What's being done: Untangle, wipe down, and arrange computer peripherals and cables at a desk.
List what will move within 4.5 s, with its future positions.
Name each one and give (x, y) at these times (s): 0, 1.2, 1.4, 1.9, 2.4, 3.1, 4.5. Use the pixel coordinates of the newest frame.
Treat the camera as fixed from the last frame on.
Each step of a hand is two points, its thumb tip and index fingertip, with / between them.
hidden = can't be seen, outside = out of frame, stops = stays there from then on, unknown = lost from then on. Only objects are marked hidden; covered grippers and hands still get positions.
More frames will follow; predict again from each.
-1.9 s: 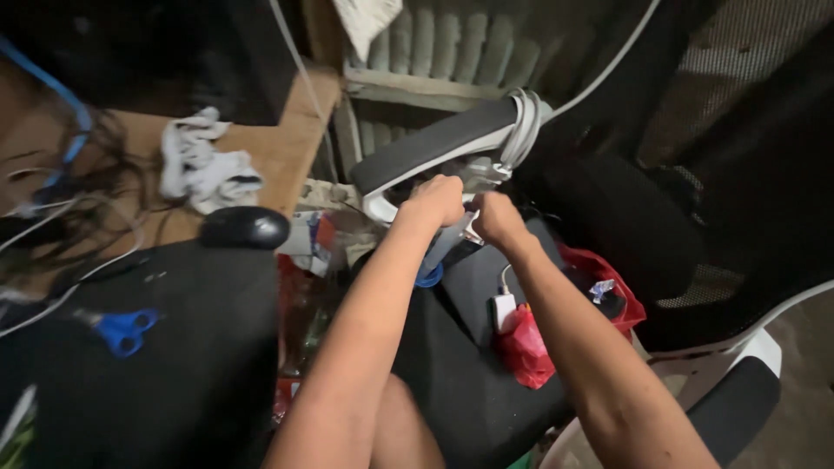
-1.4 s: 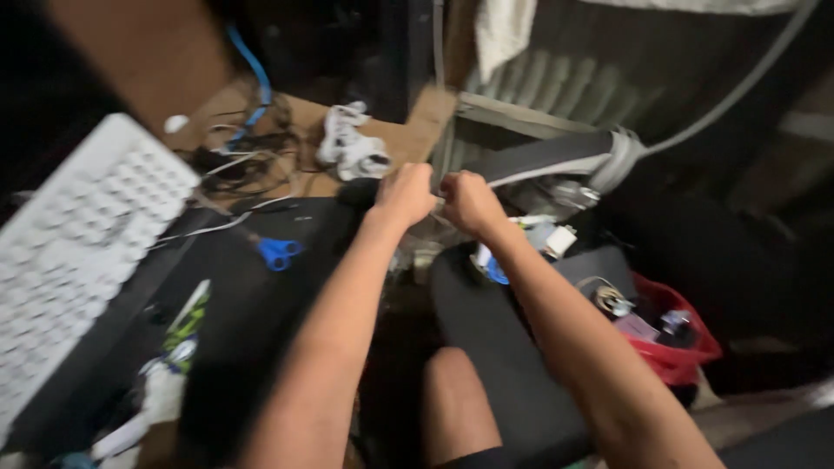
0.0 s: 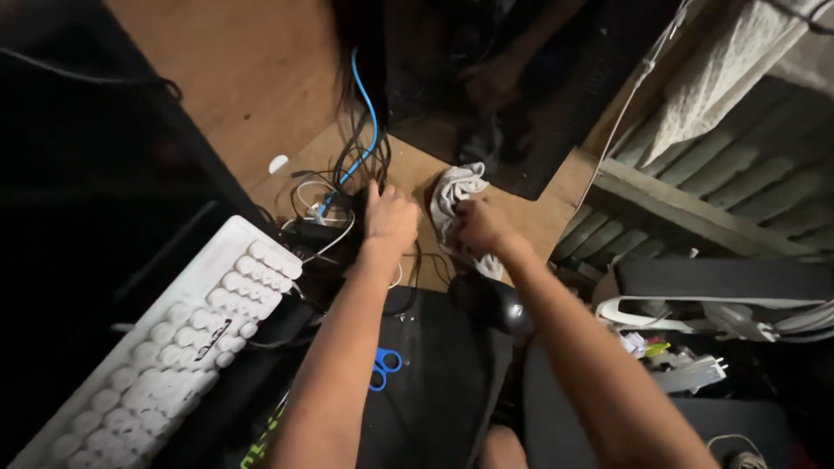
white-grey cloth: (461, 208) (455, 211) (453, 215) (451, 213) (454, 216) (448, 215) (358, 165)
tangled bundle of black, white and blue cables: (341, 202) (327, 213) (325, 218) (321, 214) (308, 214) (315, 218) (273, 193)
left hand: (408, 216)/(405, 212) (347, 178)/(338, 173) (346, 186)/(340, 178) (343, 182)/(326, 169) (323, 171)/(314, 161) (338, 190)/(329, 170) (296, 165)/(282, 155)
right hand: (451, 234)/(456, 224) (442, 244)/(450, 223) (441, 237)/(449, 218) (438, 241)/(448, 219) (439, 241)/(451, 226) (435, 238)/(445, 226) (327, 196)/(331, 190)

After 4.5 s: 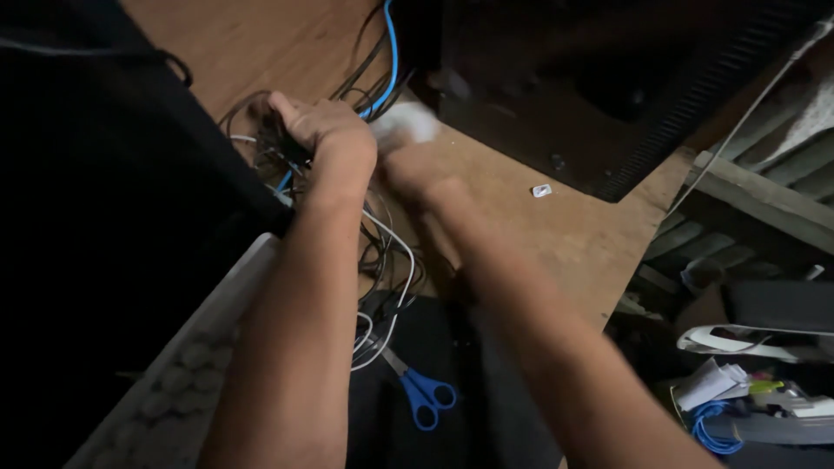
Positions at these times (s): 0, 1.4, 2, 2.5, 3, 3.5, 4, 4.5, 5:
white-grey cloth: (405, 128) (494, 144) (494, 149) (511, 153) (443, 147) (451, 145) (531, 163) (533, 172) (594, 197)
tangled bundle of black, white and blue cables: (313, 159) (317, 163) (320, 168) (312, 167) (316, 166) (324, 167) (329, 172) (342, 184) (355, 181)
left hand: (337, 128)/(322, 115) (341, 147)/(325, 130) (341, 151)/(321, 136) (341, 148)/(321, 134) (348, 150)/(330, 128) (361, 148)/(345, 133) (365, 163)/(346, 144) (376, 174)/(353, 141) (504, 195)/(497, 162)
right hand: (371, 164)/(375, 156) (426, 180)/(430, 166) (429, 173)/(433, 161) (437, 172)/(453, 152) (435, 184)/(429, 175) (421, 175)/(434, 169) (481, 180)/(494, 175) (516, 202)/(512, 190) (585, 224)/(578, 202)

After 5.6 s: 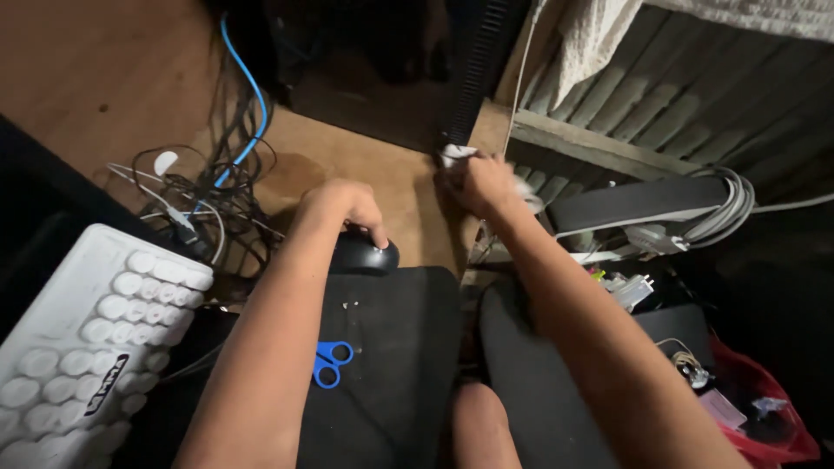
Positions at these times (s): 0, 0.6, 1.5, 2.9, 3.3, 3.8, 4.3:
white-grey cloth: (472, 167) (491, 172) (541, 165) (512, 121) (492, 118) (498, 139) (540, 194)
black computer mouse: (361, 254) (355, 260) (340, 251) stops
left hand: (380, 247)/(362, 233) (363, 263)/(338, 241) (438, 228)/(423, 162) (450, 219)/(449, 176) (442, 216)/(441, 162) (439, 216)/(438, 171) (448, 222)/(442, 178)
right hand: (444, 185)/(453, 170) (452, 171)/(466, 166) (495, 161)/(507, 149) (491, 140)/(492, 132) (480, 142)/(482, 126) (496, 153)/(479, 141) (496, 163)/(494, 163)

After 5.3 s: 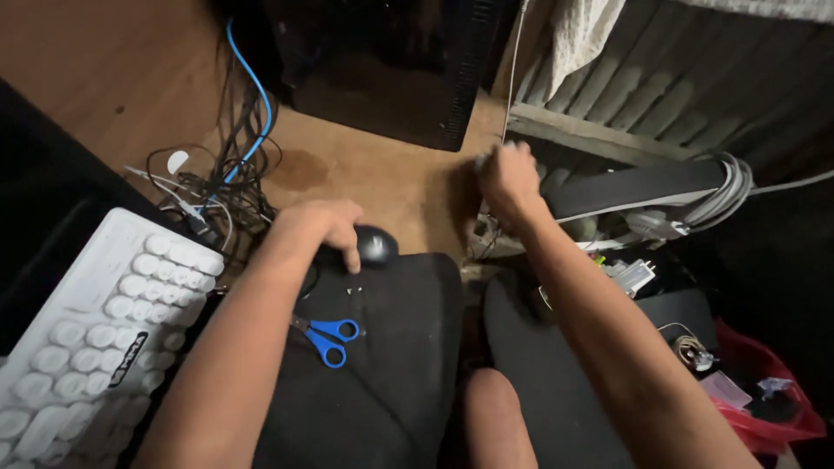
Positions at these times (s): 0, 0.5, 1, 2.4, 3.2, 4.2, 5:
white-grey cloth: (493, 167) (420, 200) (361, 213) (309, 159) (325, 175) (408, 188) (421, 175)
black computer mouse: (364, 246) (272, 189) (295, 202) (288, 225) (288, 225) (311, 230) (344, 239)
tangled bundle of black, white and blue cables: (224, 189) (224, 189) (224, 189) (196, 166) (217, 186) (230, 204) (230, 204)
left hand: (351, 271)/(355, 233) (278, 208)/(249, 171) (303, 217)/(288, 176) (229, 123)/(210, 122) (255, 149)/(207, 121) (328, 237)/(311, 209) (338, 261)/(351, 227)
right hand: (480, 172)/(489, 161) (408, 211)/(403, 204) (360, 235)/(344, 213) (241, 151)/(227, 126) (343, 184)/(341, 182) (410, 211)/(426, 198) (410, 198)/(416, 185)

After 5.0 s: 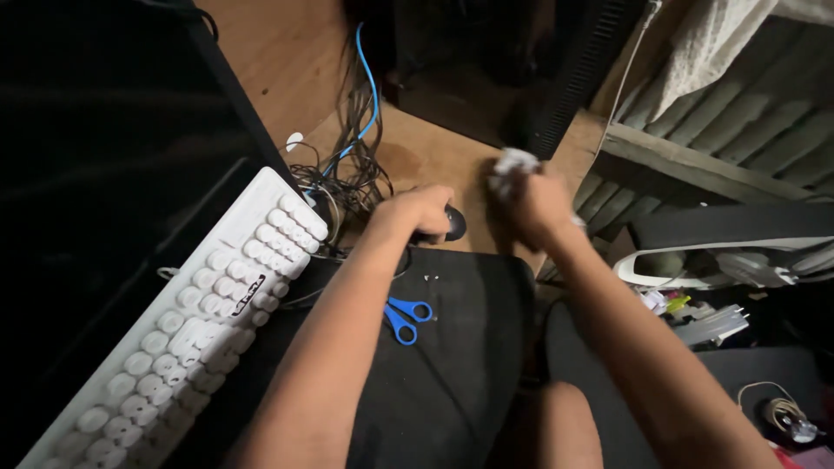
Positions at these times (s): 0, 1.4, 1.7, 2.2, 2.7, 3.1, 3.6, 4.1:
white-grey cloth: (517, 175) (532, 208) stops
black computer mouse: (440, 224) (391, 317) stops
tangled bundle of black, white and blue cables: (339, 176) (339, 176) (339, 176) (351, 195) (346, 182) (340, 171) (344, 172) (330, 165)
left hand: (434, 243)/(447, 214) (443, 289)/(441, 245) (424, 294)/(441, 240) (360, 204)/(349, 172) (368, 151)/(343, 116) (355, 112)/(324, 103) (353, 132)/(349, 126) (326, 109)/(326, 107)
right hand: (506, 194)/(513, 183) (458, 272)/(461, 245) (449, 272)/(445, 252) (409, 241)/(419, 237) (366, 204)/(381, 207) (371, 202)/(375, 193) (371, 201)/(376, 193) (366, 199)/(361, 192)

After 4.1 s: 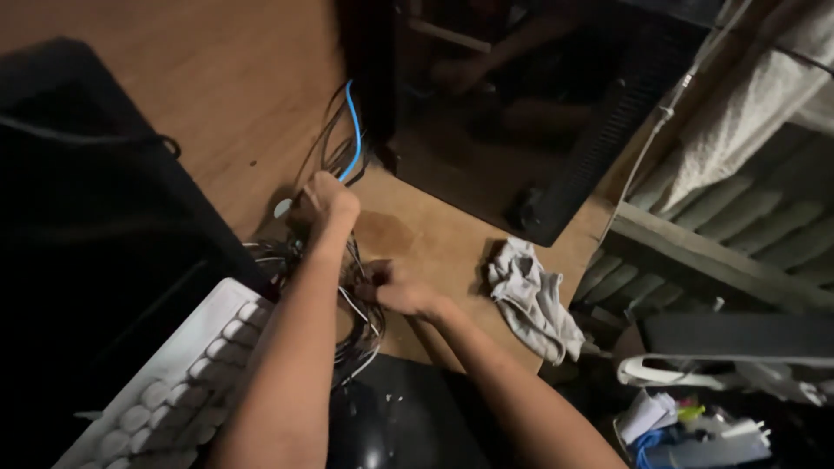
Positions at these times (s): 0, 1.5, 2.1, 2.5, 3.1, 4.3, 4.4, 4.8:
tangled bundle of black, white and blue cables: (326, 248) (365, 244) (386, 241) (382, 244) (386, 256) (402, 261) (399, 263) (393, 267)
left hand: (327, 183)/(328, 180) (384, 227)/(357, 193) (412, 250)/(384, 229) (373, 236)/(356, 207) (345, 211)/(342, 208) (395, 266)/(366, 240) (392, 269)/(373, 250) (367, 254)/(360, 259)
right hand: (362, 291)/(357, 282) (357, 202)/(348, 201) (365, 181)/(361, 189) (365, 178)/(364, 179) (380, 206)/(376, 207) (405, 216)/(406, 227) (401, 247)/(410, 247) (417, 230)/(408, 230)

